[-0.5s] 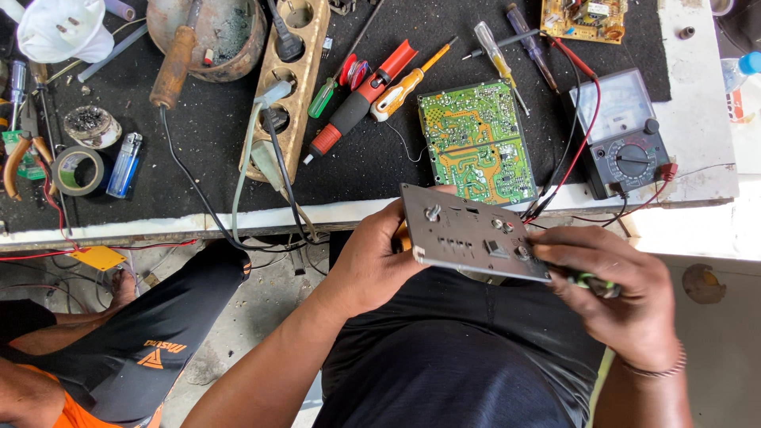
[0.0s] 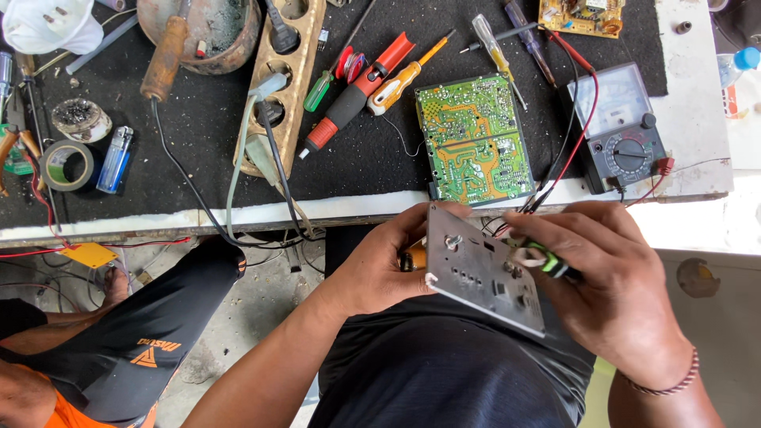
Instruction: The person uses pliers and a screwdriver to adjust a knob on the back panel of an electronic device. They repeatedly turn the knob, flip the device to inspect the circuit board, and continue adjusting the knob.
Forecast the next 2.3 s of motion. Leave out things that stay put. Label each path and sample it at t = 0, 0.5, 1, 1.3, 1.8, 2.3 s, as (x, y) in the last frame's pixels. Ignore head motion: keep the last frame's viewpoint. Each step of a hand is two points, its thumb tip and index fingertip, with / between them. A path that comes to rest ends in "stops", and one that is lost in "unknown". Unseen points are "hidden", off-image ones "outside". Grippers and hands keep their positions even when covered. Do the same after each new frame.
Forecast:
black device panel with knobs and circuit board: (482, 269) (466, 297) (465, 317) (461, 330) stops
green and black pliers: (546, 260) (507, 283) (512, 280) (504, 276) (494, 257) (497, 255)
left hand: (456, 283)/(469, 216) (435, 311)/(460, 215) (432, 305)/(472, 245) (429, 304)/(475, 257) (422, 296)/(476, 248) (433, 297)/(472, 251)
right hand: (528, 255)/(513, 218) (476, 307)/(469, 259) (497, 289)/(502, 250) (492, 284)/(487, 236) (507, 276)/(481, 236) (505, 267)/(476, 231)

